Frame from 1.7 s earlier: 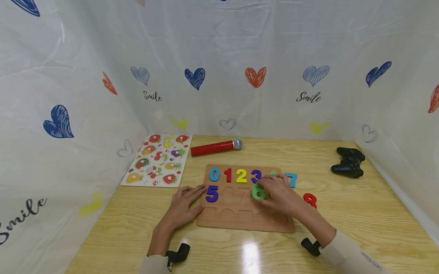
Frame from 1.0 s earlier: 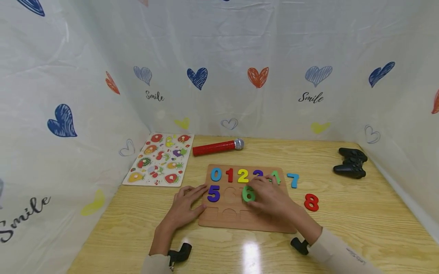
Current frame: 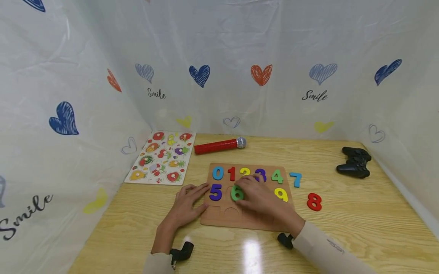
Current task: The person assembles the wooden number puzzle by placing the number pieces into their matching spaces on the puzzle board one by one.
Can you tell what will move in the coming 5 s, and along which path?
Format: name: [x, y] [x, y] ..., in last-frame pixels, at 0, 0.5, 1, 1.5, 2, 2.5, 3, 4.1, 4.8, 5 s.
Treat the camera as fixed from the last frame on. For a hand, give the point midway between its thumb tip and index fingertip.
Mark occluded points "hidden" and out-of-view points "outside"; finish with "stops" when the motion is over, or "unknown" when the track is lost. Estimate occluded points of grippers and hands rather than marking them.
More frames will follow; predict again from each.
right hand: [233, 196] [228, 195] [228, 195] [243, 195] [261, 193] [270, 192] [276, 192] [288, 189] [292, 188] [293, 186]

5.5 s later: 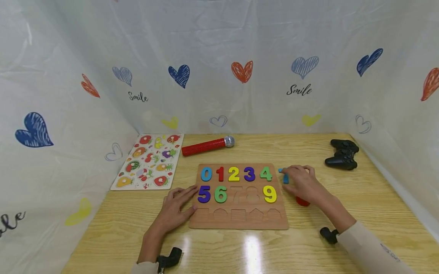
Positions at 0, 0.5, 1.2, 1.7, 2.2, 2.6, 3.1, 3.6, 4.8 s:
light blue number 7 piece: [285, 175] [285, 175] [286, 175] [287, 176] [285, 178] [284, 181] [281, 182] [278, 183] [272, 186]
right hand: [281, 180] [283, 177] [284, 177] [285, 179] [284, 182] [282, 184] [279, 185] [276, 186] [269, 191]

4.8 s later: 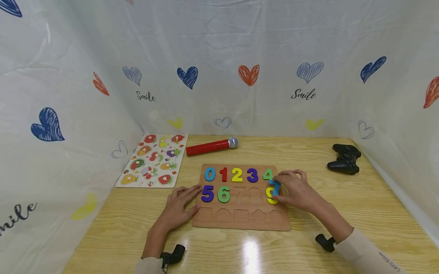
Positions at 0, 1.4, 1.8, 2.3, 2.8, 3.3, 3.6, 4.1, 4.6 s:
light blue number 7 piece: [276, 187] [266, 189] [263, 190] [260, 192] [257, 192] [252, 192] [249, 192] [244, 193] [239, 193]
right hand: [272, 192] [262, 194] [259, 194] [256, 196] [252, 195] [248, 196] [245, 197] [239, 196] [235, 196]

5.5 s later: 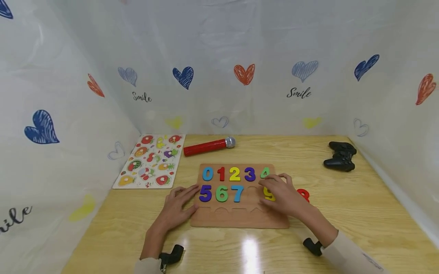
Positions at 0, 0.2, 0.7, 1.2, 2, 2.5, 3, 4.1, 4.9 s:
red number 8 piece: [303, 196] [303, 196] [303, 196] [303, 196] [304, 197] [302, 197] [296, 196] [275, 190] [264, 190]
right hand: [258, 195] [264, 196] [274, 198] [287, 198] [301, 199] [299, 200] [293, 197] [271, 193] [261, 192]

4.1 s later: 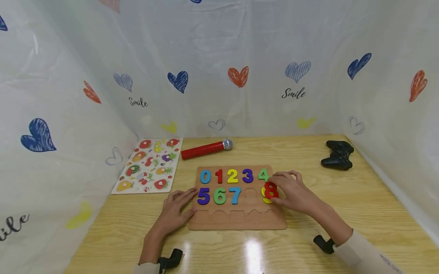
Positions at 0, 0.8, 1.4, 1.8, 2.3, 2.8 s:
red number 8 piece: [271, 190] [260, 191] [254, 193] [252, 194] stops
right hand: [268, 194] [258, 193] [251, 195] [250, 196] stops

